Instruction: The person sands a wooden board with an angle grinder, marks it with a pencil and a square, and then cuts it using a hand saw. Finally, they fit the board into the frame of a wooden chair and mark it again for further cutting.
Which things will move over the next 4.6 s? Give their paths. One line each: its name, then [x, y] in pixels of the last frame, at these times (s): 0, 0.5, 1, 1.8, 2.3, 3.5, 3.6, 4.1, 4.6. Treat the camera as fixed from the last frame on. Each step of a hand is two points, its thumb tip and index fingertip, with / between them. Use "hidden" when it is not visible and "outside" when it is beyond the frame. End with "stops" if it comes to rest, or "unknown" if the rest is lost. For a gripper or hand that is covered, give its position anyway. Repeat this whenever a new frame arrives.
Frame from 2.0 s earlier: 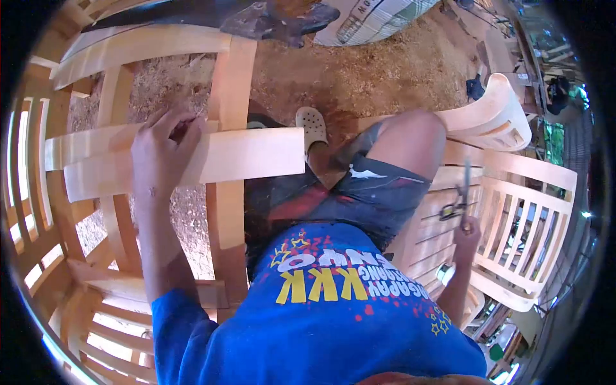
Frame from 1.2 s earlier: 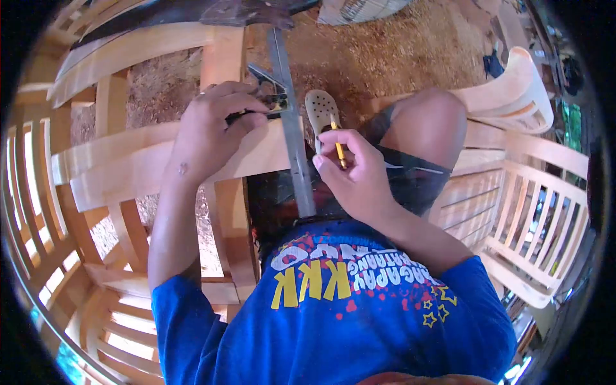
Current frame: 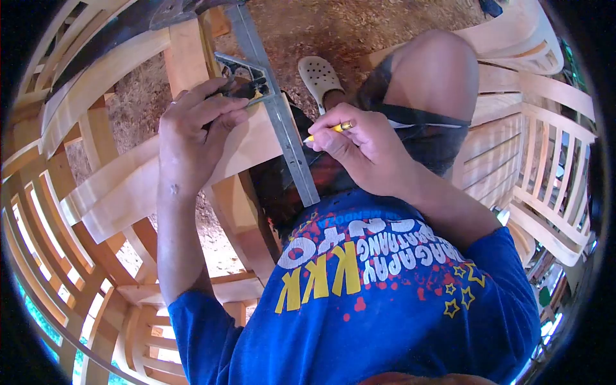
light wooden board: [154, 188] [155, 187] [154, 185] [201, 174] [197, 164] [198, 170] [208, 168] [211, 166] [214, 162]
metal combination square: [272, 101] [272, 100] [274, 100] [249, 123] [479, 48] [490, 110] stops
short yellow pencil: [329, 132] [308, 109] [326, 159] [216, 63] [559, 111] [481, 139] [473, 139] [469, 133] [465, 154]
left hand: [239, 115]/[239, 97] [234, 115]/[238, 99] [237, 116]/[239, 99] [199, 141]/[194, 136] [193, 103]/[193, 97] [207, 109]/[204, 107] [208, 108]/[205, 104] [212, 106]/[208, 103] [211, 105]/[209, 101]
right hand: [318, 138]/[315, 134] [293, 119]/[295, 116] [314, 169]/[313, 158] [257, 108]/[222, 86] [532, 83]/[525, 85] [478, 138]/[490, 134] [468, 137]/[481, 131] [463, 137]/[474, 129] [460, 162]/[467, 155]

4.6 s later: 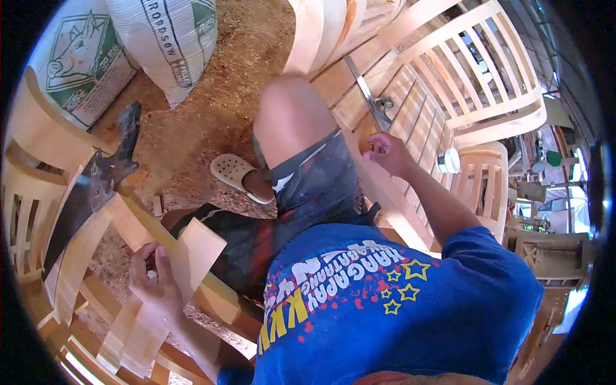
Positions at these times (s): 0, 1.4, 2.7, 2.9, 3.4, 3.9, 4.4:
light wooden board: [179, 281] [124, 296] [172, 347] [194, 357] [196, 360] [191, 359] [190, 353]
hand saw with dark blade: [85, 195] [81, 200] [32, 243] [35, 257] hidden hidden hidden
left hand: [157, 249]/[155, 245] [169, 246]/[135, 223] [138, 276]/[112, 284] [160, 296]/[138, 304] [161, 302]/[137, 308] [127, 294]/[133, 303] [128, 287]/[134, 302]
right hand: [366, 156]/[370, 145] [122, 153]/[91, 162] [48, 161]/[40, 156] [34, 169]/[48, 148] unknown

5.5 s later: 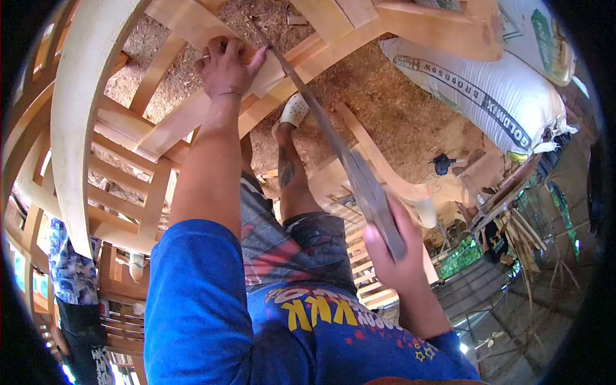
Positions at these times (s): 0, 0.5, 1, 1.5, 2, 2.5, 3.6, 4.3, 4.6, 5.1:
hand saw with dark blade: [330, 135] [333, 145] [339, 154] [329, 140] [311, 104] [285, 62] [267, 34] [292, 73] [296, 80] [319, 122]
left hand: [264, 53]/[240, 45] [264, 53]/[240, 44] [251, 50]/[240, 46] stops
right hand: [364, 230]/[378, 190] [365, 242]/[380, 203] [372, 258]/[389, 220] [365, 244]/[378, 207] [345, 198]/[360, 163] [306, 124]/[325, 97] [286, 82]/[298, 75] [315, 142]/[328, 116] [324, 156]/[333, 125] [354, 218]/[364, 175]

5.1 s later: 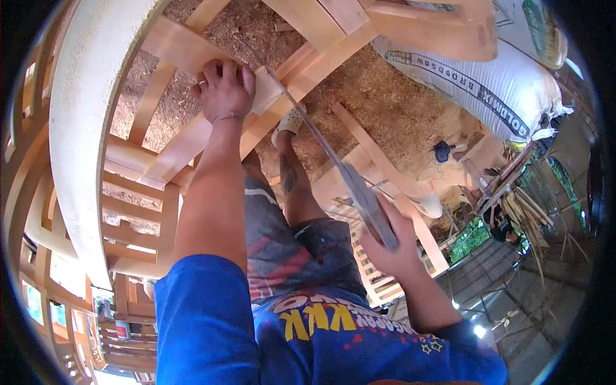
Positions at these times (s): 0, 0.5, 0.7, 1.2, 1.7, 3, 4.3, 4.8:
hand saw with dark blade: [322, 142] [322, 141] [275, 77] [306, 118] [326, 145] [302, 113] [268, 69] [293, 99]
right hand: [365, 232]/[370, 190] [361, 223]/[365, 182] [310, 145]/[311, 116] [349, 200]/[352, 161] [369, 240]/[371, 200] [341, 189]/[345, 153] [298, 128]/[299, 106] [322, 163]/[325, 129]

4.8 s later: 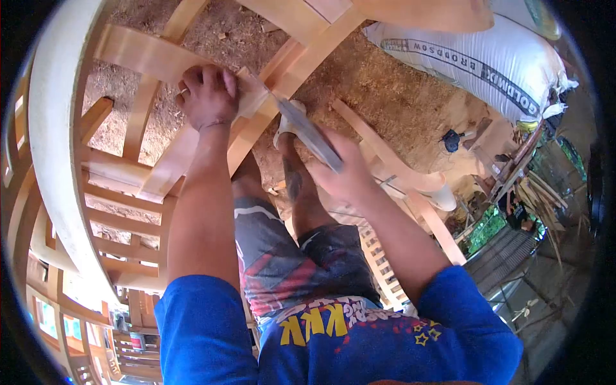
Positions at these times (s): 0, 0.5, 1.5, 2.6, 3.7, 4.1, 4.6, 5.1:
light wooden board: [189, 142] [189, 139] [235, 94] [187, 144] [236, 94] [192, 139] [186, 147] [213, 154]
hand saw with dark blade: [274, 96] [296, 123] [305, 134] [325, 120] [339, 109] [343, 104] [355, 98] [355, 98]
left hand: [227, 74]/[214, 72] [226, 73]/[211, 72] [225, 72]/[208, 68] [222, 72]/[205, 71] [224, 72]/[212, 69] [224, 73]/[211, 71] [224, 74]/[209, 75] [234, 159]/[235, 161]
right hand: [313, 162]/[314, 125] [351, 207]/[353, 168] [351, 211]/[355, 169] [385, 203]/[377, 179] [361, 170]/[368, 168] [367, 172]/[376, 169] [252, 92]/[256, 73] [273, 128]/[279, 117]

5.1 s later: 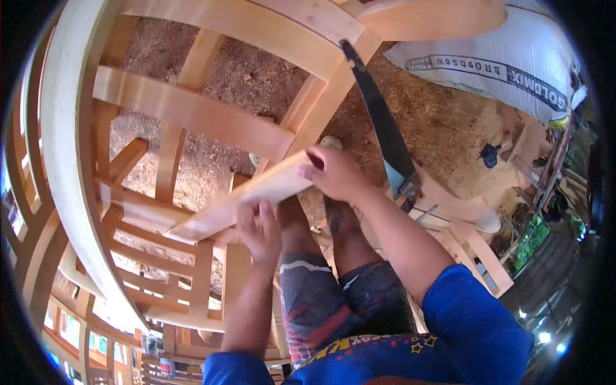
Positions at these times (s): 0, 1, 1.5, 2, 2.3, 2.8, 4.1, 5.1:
light wooden board: [243, 199] [234, 75] [227, 65] [231, 61] [232, 58] [232, 59] [207, 52] [185, 152]
left hand: [265, 204]/[266, 206] [211, 64]/[207, 63] [210, 66]/[206, 58] [209, 56]/[201, 55] [208, 49]/[173, 47] [200, 50]/[166, 51] [190, 53]/[168, 51] [150, 139]/[132, 142]
right hand: [303, 171]/[308, 158] [319, 121]/[318, 124] [307, 106]/[313, 108] [309, 100]/[318, 103] [306, 106]/[315, 109] [310, 106]/[332, 117] [294, 97]/[300, 67] [249, 191]/[244, 155]

